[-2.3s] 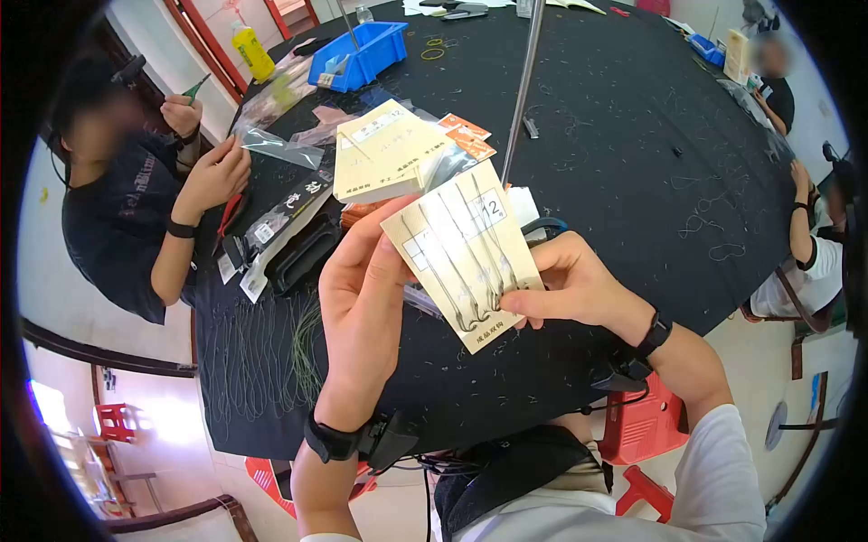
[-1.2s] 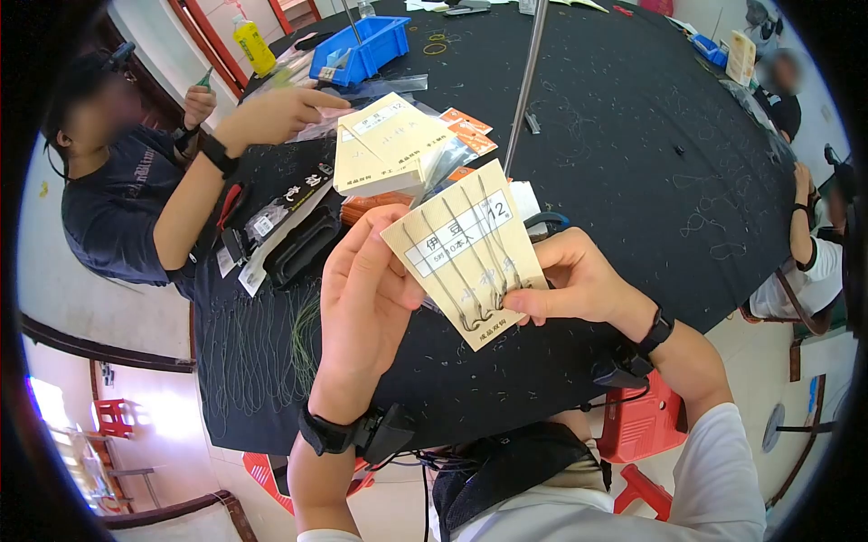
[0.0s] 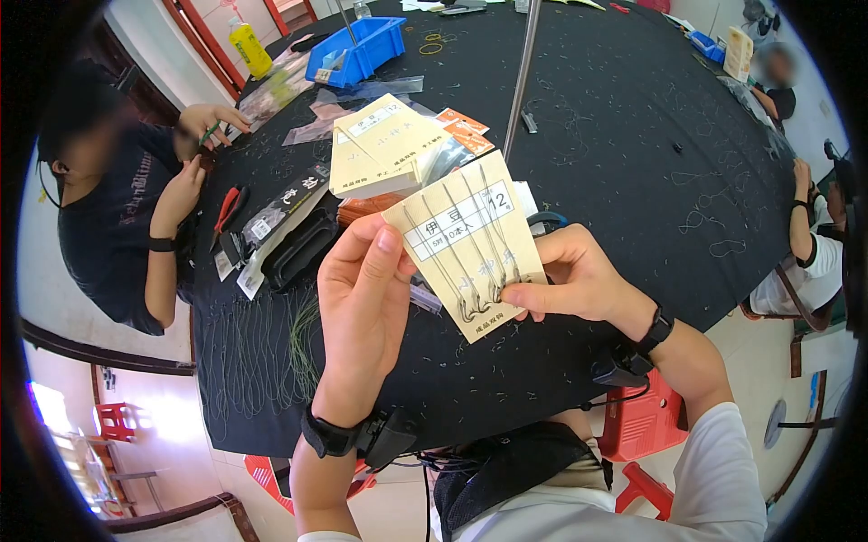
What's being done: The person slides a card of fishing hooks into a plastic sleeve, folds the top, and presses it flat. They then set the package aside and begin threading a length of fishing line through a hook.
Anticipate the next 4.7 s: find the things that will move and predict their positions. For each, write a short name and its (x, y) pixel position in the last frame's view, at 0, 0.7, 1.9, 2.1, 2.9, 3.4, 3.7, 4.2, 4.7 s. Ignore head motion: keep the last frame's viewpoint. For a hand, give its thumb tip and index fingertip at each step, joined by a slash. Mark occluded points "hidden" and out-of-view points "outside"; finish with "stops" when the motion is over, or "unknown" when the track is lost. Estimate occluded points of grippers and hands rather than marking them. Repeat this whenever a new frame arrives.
cream card of fishing hooks: (467, 247) (466, 244) (464, 259) (464, 259) (462, 258) (462, 257) (466, 239) (460, 270) (461, 272)
left hand: (380, 230)/(400, 218) (380, 222)/(409, 216) (406, 246)/(423, 219) (405, 242)/(420, 217) (416, 253)/(428, 218) (418, 250)/(429, 220) (418, 241)/(429, 220) (422, 254)/(436, 220) (419, 252)/(440, 221)
right hand: (508, 296)/(489, 286) (509, 295)/(492, 286) (510, 307)/(491, 299) (508, 305)/(489, 298) (505, 308)/(487, 296) (506, 308)/(487, 297) (508, 291)/(491, 282) (505, 315)/(485, 302) (505, 315)/(485, 304)

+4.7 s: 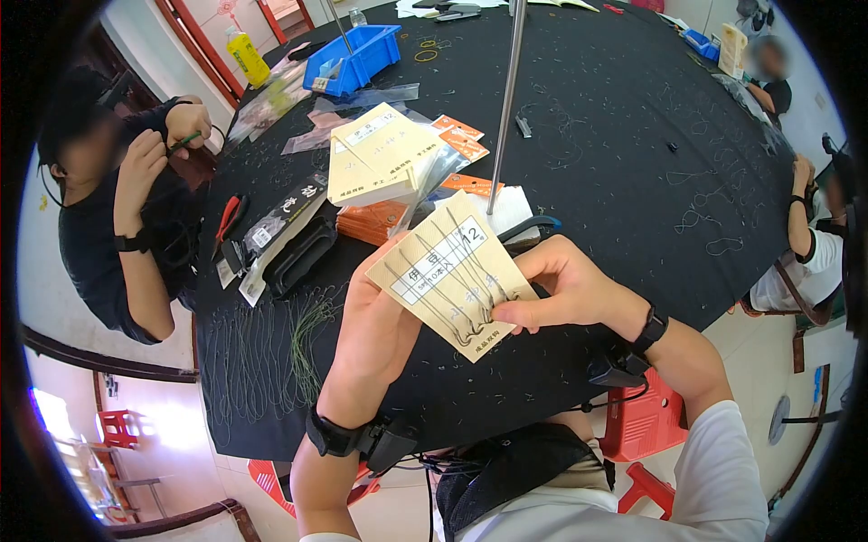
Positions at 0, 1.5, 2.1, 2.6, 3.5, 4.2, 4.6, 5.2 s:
left hand: (413, 258)/(433, 228) (397, 251)/(437, 232) (403, 260)/(433, 236) (404, 262)/(440, 232) (417, 263)/(441, 241) (405, 249)/(428, 224) (394, 246)/(417, 225) (409, 252)/(419, 223)

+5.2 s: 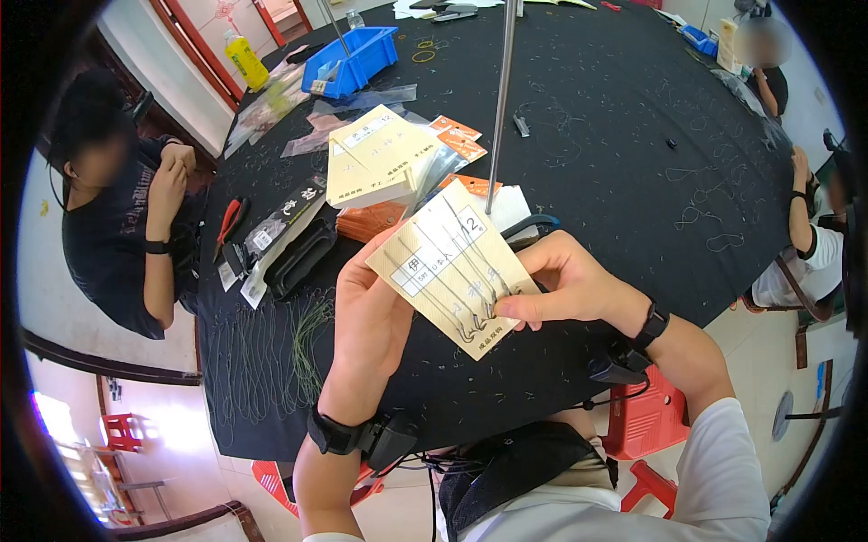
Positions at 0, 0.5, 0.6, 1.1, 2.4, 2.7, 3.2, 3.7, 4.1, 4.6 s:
cream card of fishing hooks: (454, 270) (455, 271) (455, 271) (439, 281) (449, 281) (449, 286) (450, 307) (448, 347) (459, 373) (449, 368)
left hand: (405, 252)/(415, 223) (414, 256)/(423, 228) (411, 255)/(419, 228) (369, 251)/(397, 227) (415, 260)/(436, 231) (420, 269)/(444, 238) (376, 237)/(413, 234) (423, 318)/(447, 332) (434, 412)/(456, 379) (441, 367)/(444, 353)
right hand: (501, 312)/(480, 301) (502, 315)/(480, 304) (502, 315)/(480, 304) (496, 318)/(474, 311) (496, 319)/(481, 313) (497, 324)/(483, 314) (497, 316)/(485, 304) (501, 320)/(482, 309) (503, 335)/(483, 325) (499, 341)/(484, 334)

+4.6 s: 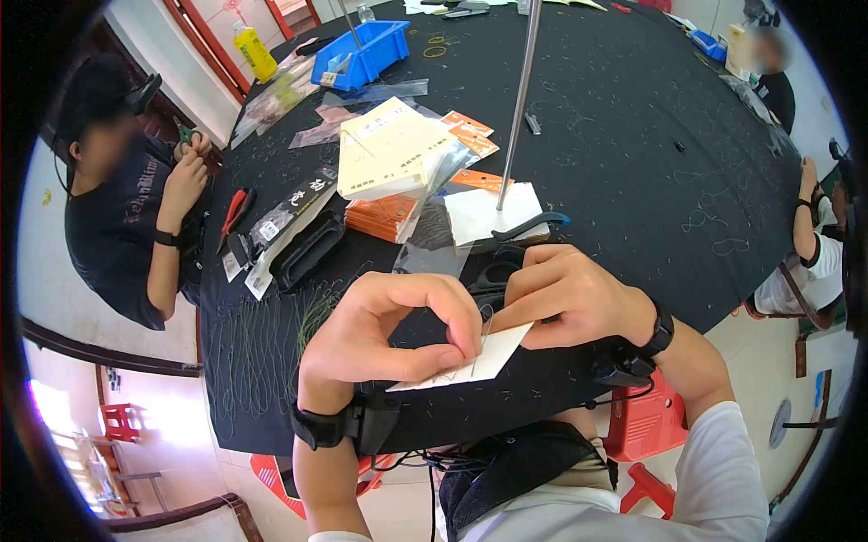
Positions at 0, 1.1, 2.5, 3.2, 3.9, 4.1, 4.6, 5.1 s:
cream card of fishing hooks: (464, 364) (460, 350) (459, 317) (459, 309) (463, 278) (467, 261) (490, 217) (486, 221)
left hand: (458, 363)/(463, 349) (475, 336)/(479, 294) (477, 333)/(491, 293) (476, 311)/(479, 289) (438, 262)/(459, 232) (446, 254)/(455, 215) (454, 273)/(473, 240) (484, 273)/(485, 248)
right hand: (513, 338)/(499, 331) (508, 350)/(496, 339) (505, 341)/(517, 328) (505, 341)/(508, 329) (508, 324)/(494, 316) (511, 312)/(494, 302) (517, 267)/(503, 259) (514, 273)/(500, 257)

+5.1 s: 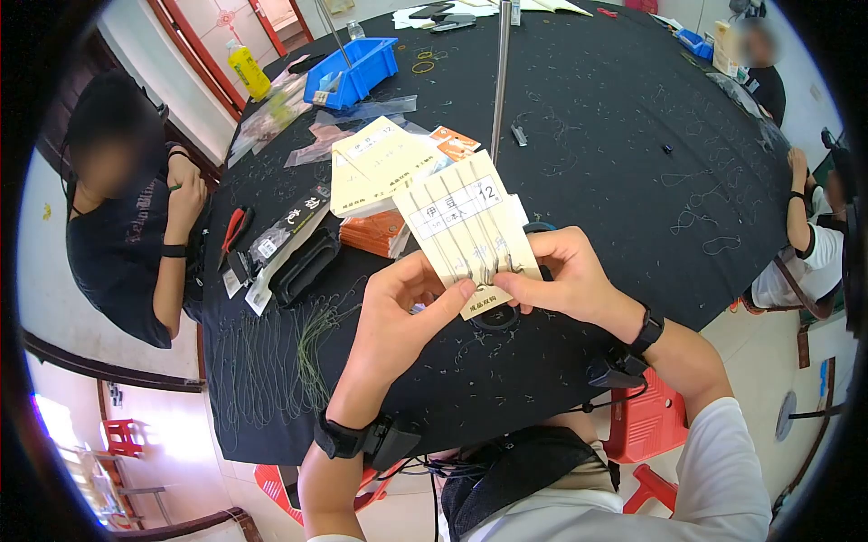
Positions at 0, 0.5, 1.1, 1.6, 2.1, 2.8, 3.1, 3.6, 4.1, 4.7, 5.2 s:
cream card of fishing hooks: (469, 234) (464, 242) (459, 241) (460, 241) (460, 243) (456, 236) (456, 236) (456, 234) (436, 276) (442, 254) (479, 204)
left hand: (468, 284)/(469, 260) (484, 298)/(476, 264) (474, 291)/(472, 263) (474, 291)/(471, 262) (475, 292)/(472, 264) (470, 288)/(466, 256) (471, 290)/(468, 259) (448, 270)/(458, 254) (321, 238)/(396, 189) (347, 243)/(437, 213) (375, 267)/(379, 225)

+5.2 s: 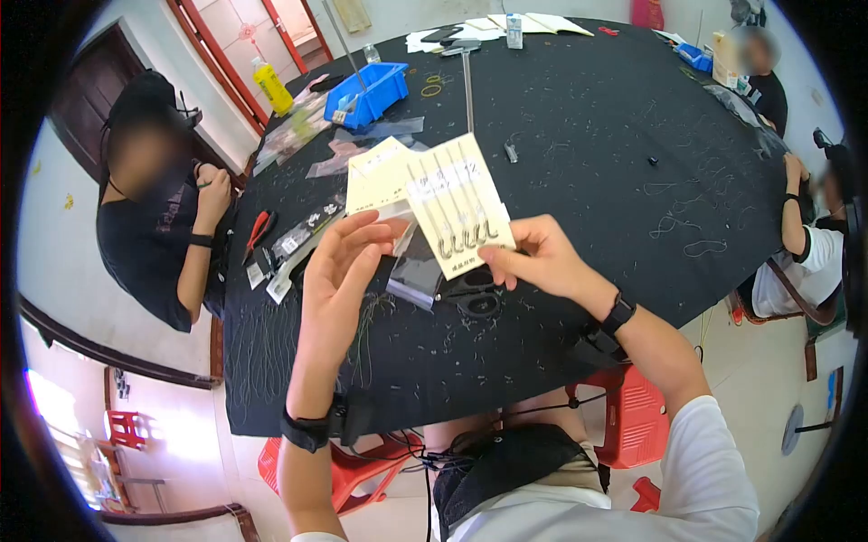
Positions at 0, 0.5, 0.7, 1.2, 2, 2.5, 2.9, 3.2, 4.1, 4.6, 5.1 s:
cream card of fishing hooks: (458, 206) (466, 198) (466, 197) (471, 179) (528, 306) (517, 345) (484, 400) (476, 408) (473, 386) (469, 381) (457, 375)
clear plastic sleeve with orange header: (422, 255) (422, 255) (422, 255) (430, 263) (438, 311) (407, 322) (406, 318) (411, 318) (398, 320) (398, 328) (399, 329)
left hand: (375, 248)/(381, 220) (402, 301)/(404, 259) (403, 287)/(410, 249) (418, 301)/(423, 275) (446, 372)/(445, 347) (422, 371)/(424, 358) (422, 365)/(423, 354) (422, 365)/(425, 355) (429, 365)/(427, 358) (407, 371)/(422, 353) (407, 381)/(427, 347)
right hand: (484, 252)/(477, 260) (493, 250)/(480, 252) (492, 249)/(480, 251) (498, 229)/(491, 241) (555, 344)/(546, 347) (551, 384)/(543, 387) (524, 428)/(515, 431) (511, 427)/(509, 437) (501, 408)/(505, 423) (501, 401)/(508, 416) (487, 392)/(497, 407)

